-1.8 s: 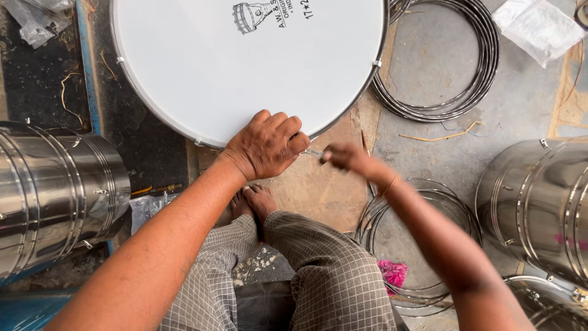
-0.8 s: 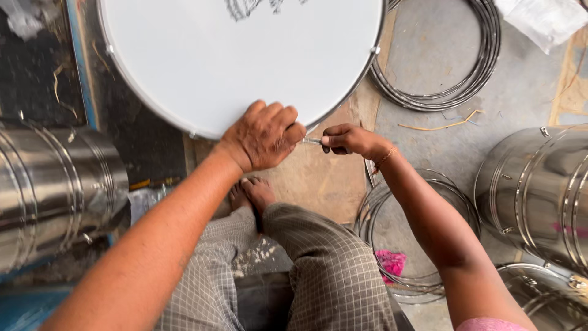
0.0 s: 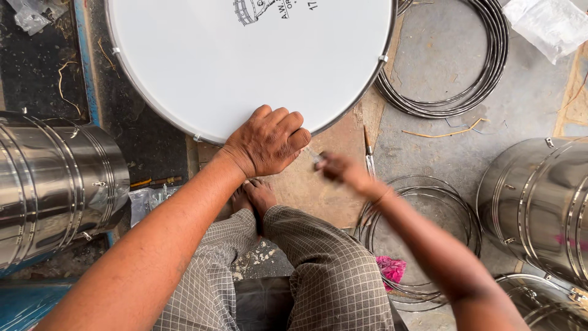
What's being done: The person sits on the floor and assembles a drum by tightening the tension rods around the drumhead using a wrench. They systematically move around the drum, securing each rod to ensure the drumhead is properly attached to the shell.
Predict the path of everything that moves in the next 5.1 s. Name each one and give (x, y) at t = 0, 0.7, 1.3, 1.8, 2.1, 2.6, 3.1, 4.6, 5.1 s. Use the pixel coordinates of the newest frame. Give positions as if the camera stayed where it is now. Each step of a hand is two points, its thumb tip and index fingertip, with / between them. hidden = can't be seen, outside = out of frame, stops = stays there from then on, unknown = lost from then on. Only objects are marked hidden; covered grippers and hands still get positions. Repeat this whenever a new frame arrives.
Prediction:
steel drum with white drumhead: (251, 48) (251, 48) (280, 74) (282, 68) (268, 69) (232, 59) (238, 52) stops
small steel wrench: (320, 160) (382, 238) (337, 160) (352, 146) (387, 110) (341, 174) (349, 219) (269, 180) (287, 177)
left hand: (298, 141)/(300, 135) (304, 178)/(292, 136) (217, 102)/(175, 88) (216, 126)/(207, 120) (281, 184)/(281, 193) (282, 182)/(285, 120) (287, 172)/(275, 108) (293, 156)/(296, 116) (295, 155)/(297, 114)
right hand: (320, 163)/(317, 170) (383, 250)/(394, 256) (325, 161)/(330, 165) (339, 151)/(348, 147) (373, 119)/(387, 118) (332, 184)/(346, 178) (326, 187)/(330, 182) (267, 184)/(262, 178) (282, 180)/(275, 180)

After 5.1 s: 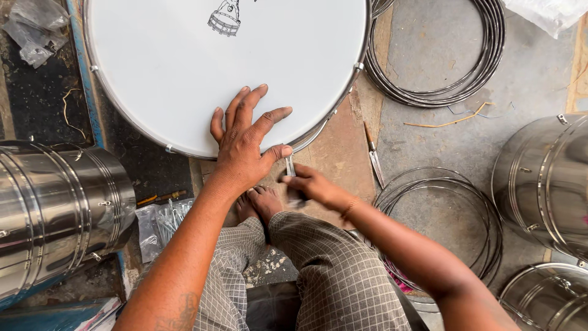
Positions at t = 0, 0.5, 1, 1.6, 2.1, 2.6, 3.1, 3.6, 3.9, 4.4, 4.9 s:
small steel wrench: (291, 177) (301, 188) (268, 186) (305, 168) (270, 177) (301, 158) (286, 183) (303, 150) (311, 174) (274, 175) (313, 181)
right hand: (286, 180)/(280, 180) (300, 197)/(299, 190) (275, 176)/(267, 175) (302, 163)/(299, 172) (273, 174)/(276, 164) (298, 157)/(297, 164) (286, 192)/(288, 184) (304, 151)/(309, 162) (309, 179)/(313, 180) (274, 172)/(270, 165) (314, 184)/(309, 180)

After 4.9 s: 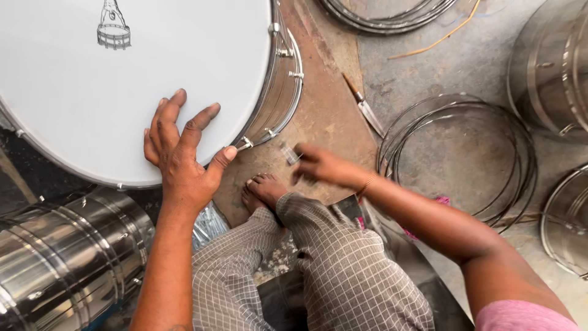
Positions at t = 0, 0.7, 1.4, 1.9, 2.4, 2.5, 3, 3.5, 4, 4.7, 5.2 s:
small steel wrench: (296, 162) (274, 135) (245, 169) (257, 166) (289, 162) (268, 178) (267, 151) (270, 178) (246, 174) (271, 141) (239, 173)
right hand: (297, 166)/(293, 161) (275, 135)/(282, 138) (246, 167)/(244, 159) (249, 161)/(247, 151) (286, 164)/(286, 158) (257, 183)/(260, 170) (264, 153)/(268, 158) (268, 186)/(270, 177) (242, 175)/(242, 170) (272, 139)/(277, 143) (232, 175)/(239, 171)

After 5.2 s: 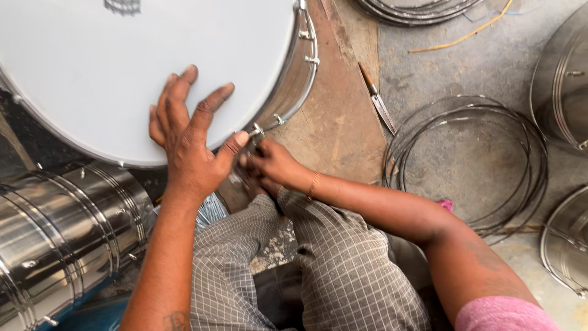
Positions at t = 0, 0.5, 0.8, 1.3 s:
small steel wrench: (250, 158) (325, 126) (264, 164) (280, 129)
right hand: (243, 160)/(249, 156) (324, 126)/(323, 133) (258, 173)/(256, 156) (280, 131)/(290, 140)

